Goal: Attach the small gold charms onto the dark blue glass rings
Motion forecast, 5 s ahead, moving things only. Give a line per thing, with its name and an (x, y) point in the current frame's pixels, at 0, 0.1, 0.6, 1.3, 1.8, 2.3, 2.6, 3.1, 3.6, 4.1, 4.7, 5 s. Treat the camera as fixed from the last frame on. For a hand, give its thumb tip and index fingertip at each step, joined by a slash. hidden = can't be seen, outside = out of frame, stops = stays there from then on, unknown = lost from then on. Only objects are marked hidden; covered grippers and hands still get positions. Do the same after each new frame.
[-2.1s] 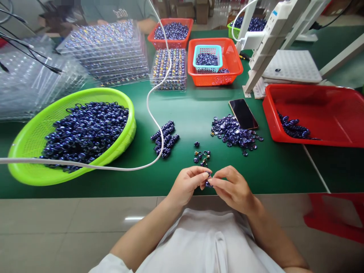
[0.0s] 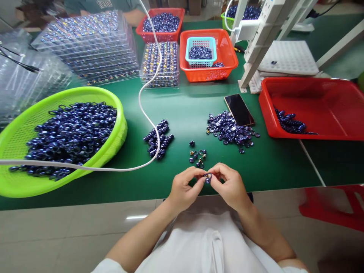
dark blue ring with gold charm: (208, 179) (210, 179) (204, 169) (200, 170) (201, 173) (207, 176) (205, 180) (208, 173) (207, 173) (205, 178) (205, 179) (204, 182)
small blue round cap: (242, 150) (242, 150) (241, 150) (204, 170) (203, 171) (203, 172) (202, 175) (207, 170) (207, 172) (209, 172) hidden hidden
left hand: (205, 179)/(208, 177) (207, 178)/(209, 177) (204, 168)/(204, 166) (200, 169)/(200, 165) (202, 171)/(200, 168) (201, 177)/(204, 171) (201, 178)/(203, 176) (202, 175)/(205, 167) (206, 178)/(208, 171) (206, 173)/(207, 175) (211, 186)/(210, 169) (210, 187)/(215, 177)
right hand: (210, 175)/(208, 178) (213, 175)/(210, 178) (243, 153)/(239, 151) (207, 174)/(206, 170) (206, 173)/(205, 170) (206, 174)/(204, 168) (204, 176)/(201, 170) (211, 173)/(206, 168) (212, 174)/(207, 171) (210, 176)/(206, 168) (207, 181)/(205, 181) (207, 185)/(204, 185)

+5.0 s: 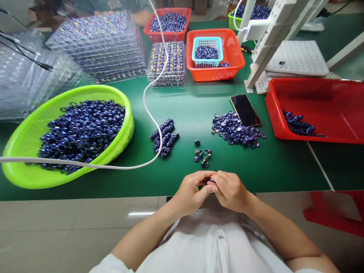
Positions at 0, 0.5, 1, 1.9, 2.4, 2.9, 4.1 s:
dark blue ring with gold charm: (210, 181) (195, 181) hidden hidden hidden hidden hidden
bunch of stacked blue pieces: (164, 138) (164, 138) (164, 138) (164, 138) (166, 131) (172, 146) (169, 150)
left hand: (216, 187)/(221, 177) (203, 188)/(202, 171) (99, 136)/(84, 125) (198, 144)/(199, 137) (188, 150)/(190, 146) (183, 131)/(185, 124) (186, 161)/(183, 147)
right hand: (212, 184)/(210, 185) (202, 185)/(193, 179) (211, 175)/(204, 170) (217, 158)/(208, 154) (217, 163)/(209, 165) (209, 157)/(193, 151) (214, 156)/(211, 154)

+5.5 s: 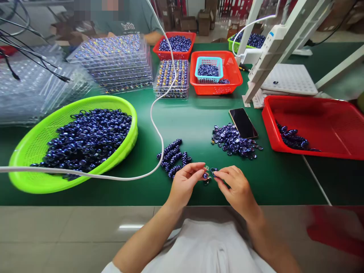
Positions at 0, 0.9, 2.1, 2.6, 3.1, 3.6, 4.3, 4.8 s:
dark blue ring with gold charm: (206, 177) (213, 176) (211, 186) (204, 180) (209, 180) (207, 179) (212, 182) (212, 183)
left hand: (204, 171)/(205, 165) (212, 182)/(213, 173) (210, 188)/(211, 193) (199, 183)/(205, 177) (204, 180)/(210, 179) (210, 181)/(210, 175) (211, 186)/(214, 180) (210, 186)/(213, 180)
right hand: (219, 177)/(214, 174) (215, 179)/(212, 177) (216, 190)/(213, 188) (220, 193)/(218, 197) (218, 190)/(215, 192) (216, 190)/(214, 191) (215, 181)/(216, 184) (212, 179)/(216, 184)

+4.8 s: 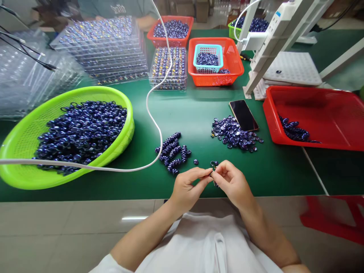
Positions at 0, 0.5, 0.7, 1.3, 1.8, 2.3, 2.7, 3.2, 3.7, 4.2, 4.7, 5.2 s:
left hand: (210, 179)/(214, 172) (207, 172)/(207, 169) (208, 172)/(207, 171) (209, 169)/(210, 167) (212, 171)/(211, 169) (216, 173)/(216, 169) (213, 175)/(215, 169) (213, 177)/(216, 171) (215, 182)/(217, 174) (211, 181)/(218, 174) (213, 179)/(213, 173) (212, 176)/(212, 173)
right hand: (212, 172)/(217, 177) (220, 173)/(218, 175) (218, 177)/(217, 178) (211, 180)/(211, 173) (220, 176)/(214, 170) (219, 177)/(216, 177) (218, 172)/(218, 176) (216, 174)/(218, 175) (218, 179)/(220, 180) (215, 178)/(217, 179) (215, 176)/(214, 177) (219, 185)/(209, 187)

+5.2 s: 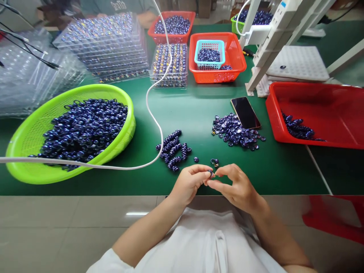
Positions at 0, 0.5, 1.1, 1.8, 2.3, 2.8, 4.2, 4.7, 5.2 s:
small blue round cap: hidden hidden hidden hidden hidden (260, 147) (229, 169) (213, 171) (212, 171)
right hand: (219, 183)/(209, 185) (223, 178)/(220, 175) (221, 178)/(216, 176) (220, 175)/(217, 175) (219, 174)/(216, 176) (260, 150)/(257, 144) (233, 171)/(227, 167) (216, 177)/(216, 172) (217, 178)/(217, 176)

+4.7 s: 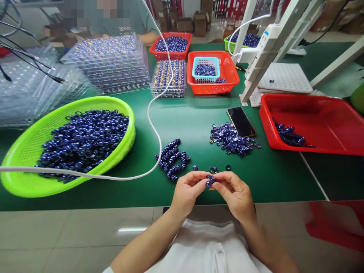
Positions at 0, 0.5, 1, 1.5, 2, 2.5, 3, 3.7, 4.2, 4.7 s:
dark blue ring with gold charm: (209, 182) (209, 183) (211, 184) (216, 184) (215, 188) (214, 180) (214, 189) (211, 190) (171, 176) hidden
left hand: (211, 180)/(209, 176) (212, 182)/(211, 177) (210, 184)/(213, 178) (210, 188)/(218, 180) (210, 187)/(215, 183) (213, 185)/(215, 176) (214, 184)/(213, 186) (217, 198)/(218, 188) (174, 180)/(171, 166) (152, 155)/(146, 143)
right hand: (215, 185)/(214, 180) (216, 186)/(216, 184) (215, 186)/(215, 183) (217, 183)/(216, 180) (214, 185)/(209, 178) (218, 182)/(213, 177) (218, 188)/(212, 182) (213, 195)/(209, 194) (211, 185)/(207, 167) (220, 172)/(212, 167)

